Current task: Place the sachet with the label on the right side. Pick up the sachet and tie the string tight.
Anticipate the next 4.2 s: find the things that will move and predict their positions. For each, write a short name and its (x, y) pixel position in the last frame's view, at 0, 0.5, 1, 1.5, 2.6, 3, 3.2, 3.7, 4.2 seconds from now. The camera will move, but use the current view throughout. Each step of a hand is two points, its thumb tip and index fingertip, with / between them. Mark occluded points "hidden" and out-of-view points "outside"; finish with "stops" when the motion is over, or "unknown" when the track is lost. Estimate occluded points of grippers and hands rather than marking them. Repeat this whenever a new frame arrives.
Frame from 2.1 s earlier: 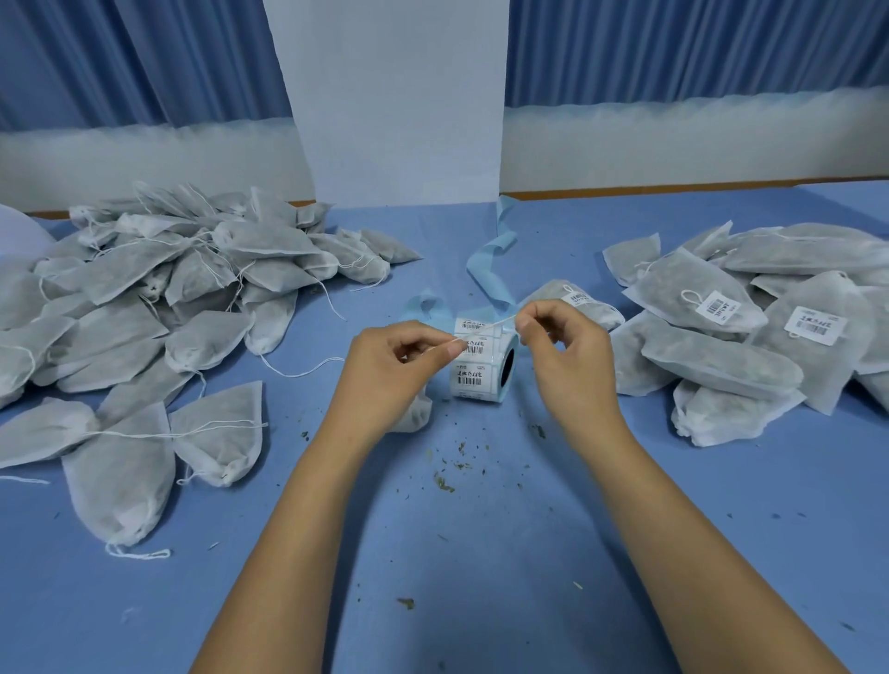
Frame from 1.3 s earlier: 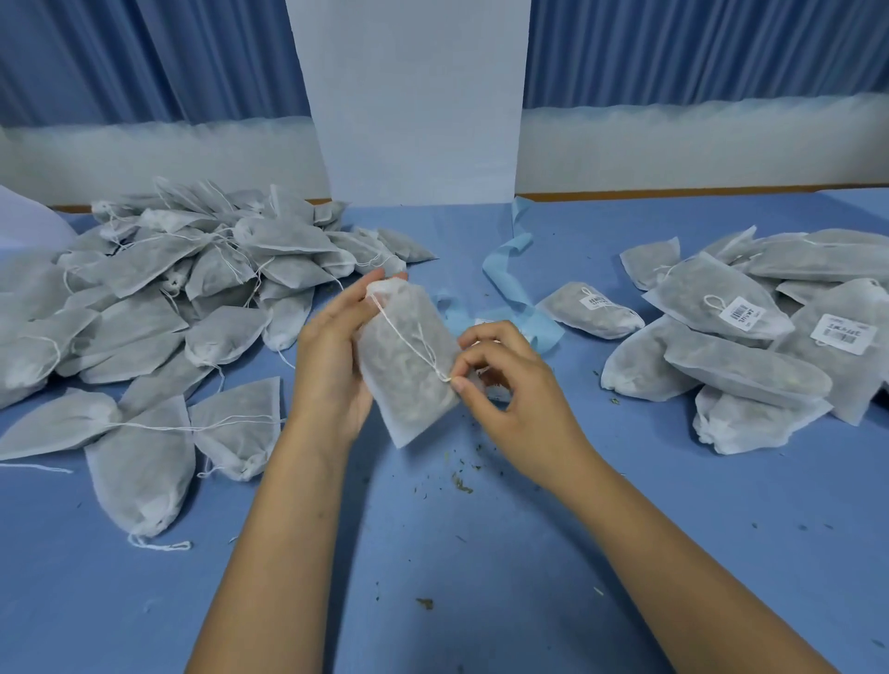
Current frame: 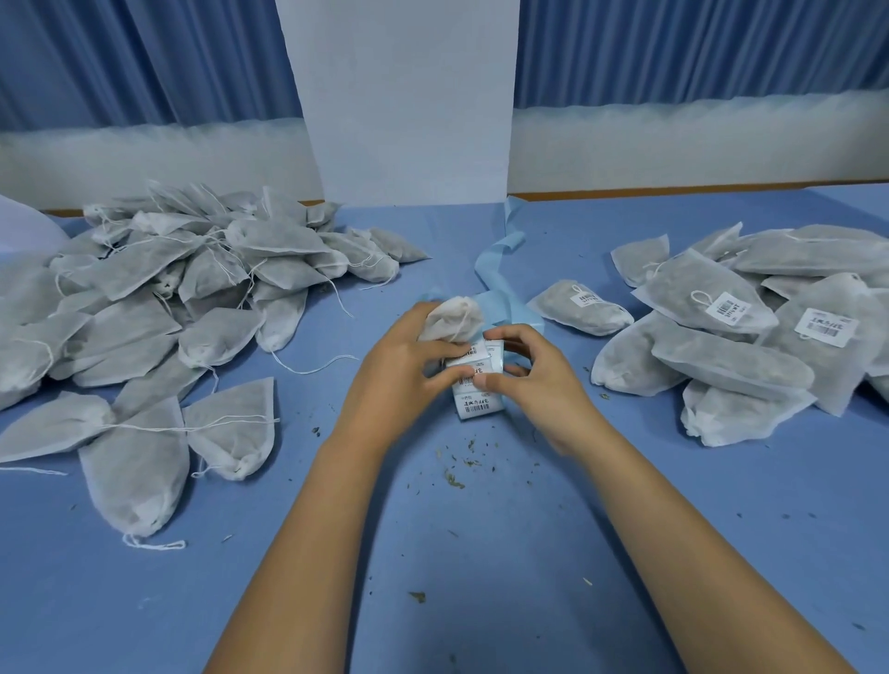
white mesh sachet: (450, 324) (363, 316) (447, 309) (442, 327) (484, 328) (550, 274) (723, 257) (663, 296) (663, 296)
white barcode label: (479, 356) (385, 296) (482, 333) (505, 315) (493, 341) (560, 277) (589, 285) (657, 304) (657, 304)
left hand: (469, 365)/(468, 344) (369, 297)/(370, 281) (463, 331)/(457, 316) (460, 337)/(454, 293) (485, 335)/(431, 249) (461, 320)/(434, 266) (476, 327)/(460, 276) (356, 345)/(324, 312) (310, 369)/(320, 359)
right hand: (473, 377)/(482, 336) (473, 367)/(488, 332) (489, 317)/(478, 351) (527, 314)/(528, 332) (499, 324)/(500, 328) (570, 295)/(568, 300) (628, 292)/(612, 295) (531, 331)/(528, 335) (507, 342)/(502, 345)

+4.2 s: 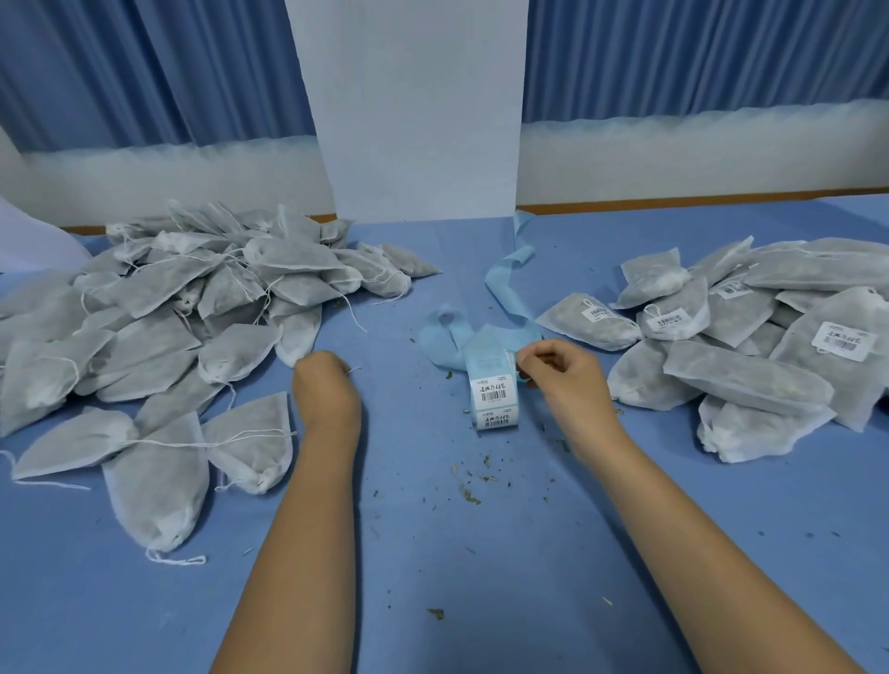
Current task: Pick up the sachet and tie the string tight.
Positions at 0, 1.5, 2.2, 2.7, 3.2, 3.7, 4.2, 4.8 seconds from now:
white mesh sachet: (296, 333) (454, 407) (428, 389) (436, 395) (442, 401) (440, 425) (446, 413) (451, 419)
left hand: (325, 384)/(334, 374) (495, 348)/(500, 360) (460, 339)/(470, 361) (471, 374)/(483, 362) (472, 337)/(479, 346) (490, 377)/(493, 378) (484, 352)/(490, 353) (481, 354)/(494, 364)
right hand: (521, 358)/(516, 361) (500, 359)/(500, 352) (566, 326)/(563, 336) (497, 358)/(500, 370) (506, 364)/(506, 373) (538, 339)/(531, 347) (509, 361)/(509, 367) (494, 352)/(502, 361)

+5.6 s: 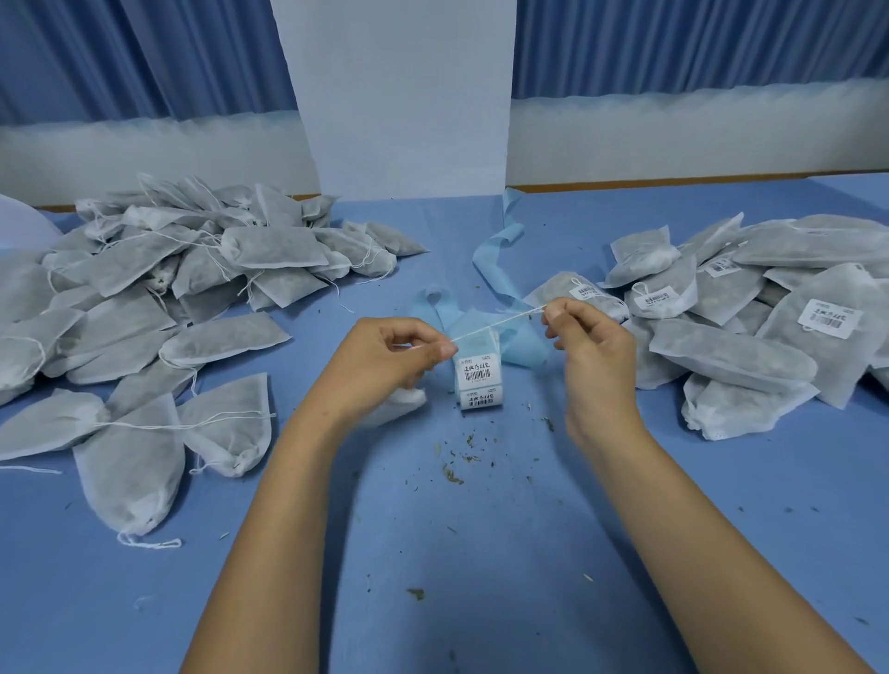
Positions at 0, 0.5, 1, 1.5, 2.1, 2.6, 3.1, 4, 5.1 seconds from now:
white mesh sachet: (396, 404) (399, 358) (443, 328) (397, 293) (468, 317) (405, 316) (444, 302) (427, 319) (471, 346)
roll of barcode labels: (478, 377) (478, 377) (478, 377) (478, 377) (478, 376) (477, 380) (479, 354) stops
white barcode label: hidden hidden hidden (474, 345) (475, 352) (443, 319) (484, 325) (531, 293) (470, 326)
left hand: (451, 346)/(452, 355) (359, 278)/(374, 276) (429, 294)/(401, 263) (399, 322)/(434, 313) (467, 372)/(466, 346) (422, 314)/(427, 312) (459, 331)/(460, 312) (432, 313)/(445, 289) (487, 328)/(475, 252)
right hand: (546, 309)/(541, 310) (428, 376)/(429, 381) (458, 356)/(458, 360) (487, 356)/(500, 353) (476, 363)/(473, 364) (481, 367)/(481, 357) (502, 302)/(486, 347) (548, 295)/(554, 306) (484, 331)/(499, 314)

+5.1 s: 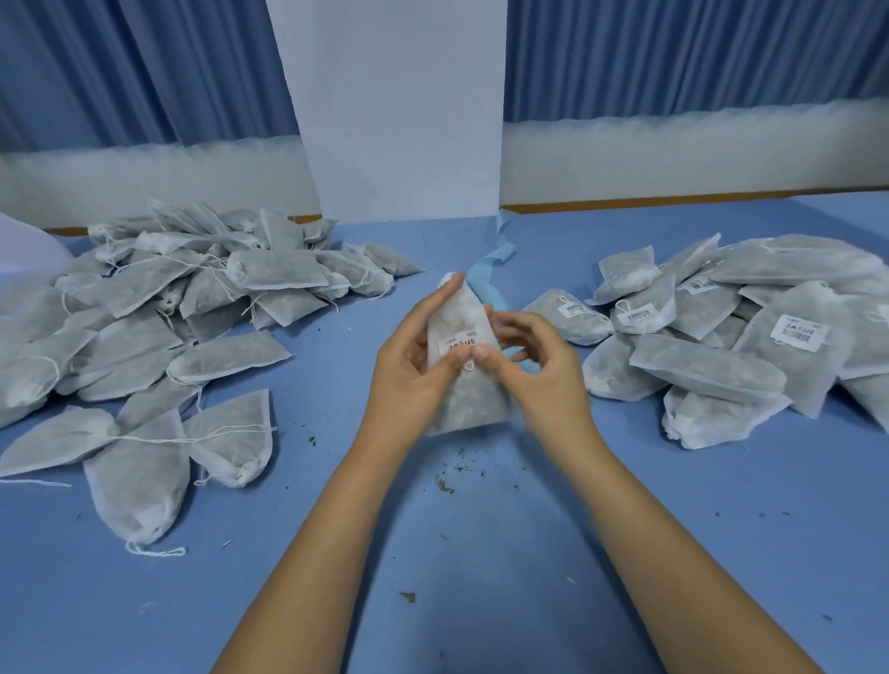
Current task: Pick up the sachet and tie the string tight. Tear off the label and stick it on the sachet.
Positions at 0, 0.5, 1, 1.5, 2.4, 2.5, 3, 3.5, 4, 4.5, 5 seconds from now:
white mesh sachet: (465, 361) (574, 380) (737, 313) stops
white mesh sachet: (228, 356) (228, 356) (228, 356) (228, 356) (253, 348) (260, 349) (362, 311) (360, 348) (410, 379) (430, 406) (432, 397)
white barcode label: (460, 343) (599, 362) (671, 336) (741, 311) stops
left hand: (474, 345)/(462, 276) (603, 352)/(581, 318) (649, 292)/(618, 286) (460, 309)/(478, 297) (239, 375)/(228, 360) (244, 375)/(234, 356) (372, 302)/(393, 308) (375, 340)/(334, 333) (446, 357)/(445, 360) (449, 355)/(463, 345) (472, 390)/(475, 391)
right hand: (473, 348)/(486, 331) (614, 363)/(611, 374) (761, 296)/(737, 302) (521, 359)/(503, 352) (397, 422)/(367, 438) (397, 421)/(367, 438) (393, 367)/(393, 355) (433, 376)/(427, 395) (465, 364)/(463, 365) (468, 362)/(463, 364) (480, 346)/(474, 346)

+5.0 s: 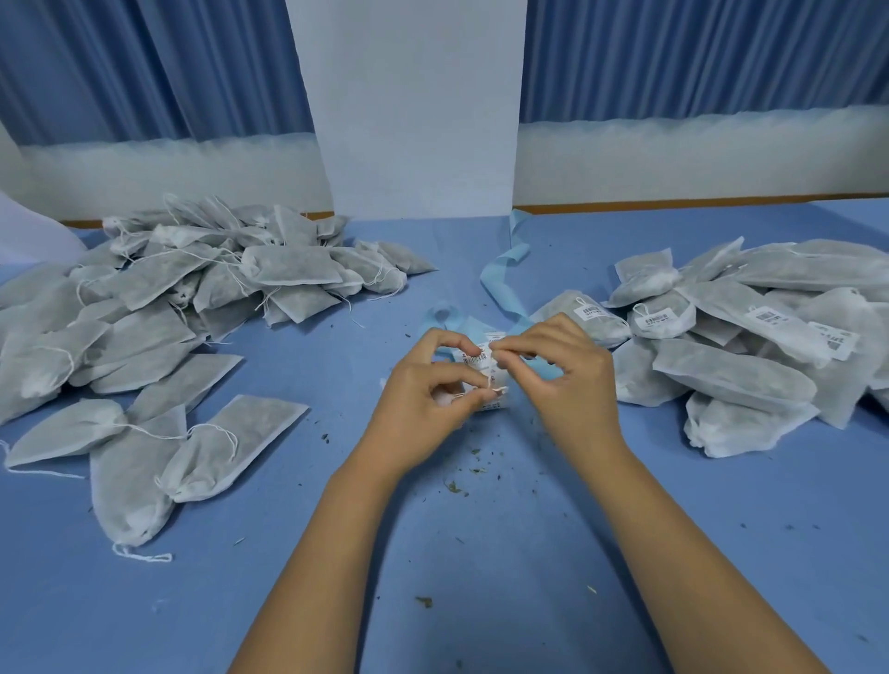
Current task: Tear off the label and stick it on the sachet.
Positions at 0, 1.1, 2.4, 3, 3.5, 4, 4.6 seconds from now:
white mesh sachet: (451, 397) (448, 425) (399, 386) (416, 351) (455, 329) (430, 343) (433, 341)
roll of barcode labels: (488, 374) (488, 374) hidden hidden (483, 379) (481, 392) (488, 379)
white barcode label: hidden hidden hidden hidden (485, 361) (468, 353) (481, 354)
left hand: (490, 391)/(494, 392) (477, 366)/(489, 370) (369, 310)/(377, 332) (429, 345)/(407, 293) (474, 370)/(476, 346) (447, 353)/(458, 347) (462, 353)/(461, 333)
right hand: (500, 346)/(494, 347) (494, 354)/(499, 363) (440, 392)/(436, 398) (466, 374)/(463, 367) (483, 385)/(490, 373) (476, 390)/(485, 379) (525, 316)/(515, 369)

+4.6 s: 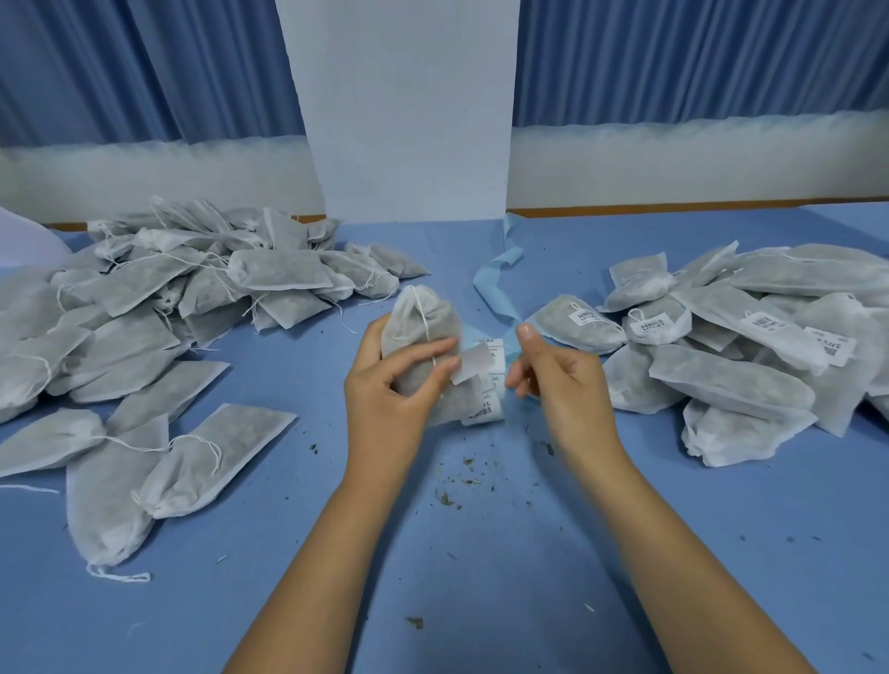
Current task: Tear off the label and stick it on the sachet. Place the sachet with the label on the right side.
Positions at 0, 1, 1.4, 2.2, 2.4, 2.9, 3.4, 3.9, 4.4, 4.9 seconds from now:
white mesh sachet: (425, 347) (445, 354) (450, 359) (520, 386) (568, 375) (774, 306) stops
roll of barcode labels: (483, 386) (483, 386) (483, 386) (483, 386) (483, 386) (483, 386) (483, 386) (466, 379) stops
white barcode label: (474, 361) (454, 360) (458, 365) (533, 380) (584, 368) (822, 290) stops
left hand: (453, 361)/(453, 341) (471, 383)/(462, 310) (458, 362)/(458, 316) (554, 376)/(547, 317) (607, 368)/(583, 293) (649, 339)/(646, 311) (386, 323)/(370, 301) (334, 309)/(342, 257) (358, 307)/(355, 274) (347, 344)/(356, 336)
right hand: (518, 323)/(509, 378) (467, 366)/(464, 382) (459, 370)/(475, 400) (549, 374)/(560, 402) (612, 399)/(601, 414) (652, 341)/(642, 343) (495, 330)/(488, 331) (451, 376)/(450, 333) stops

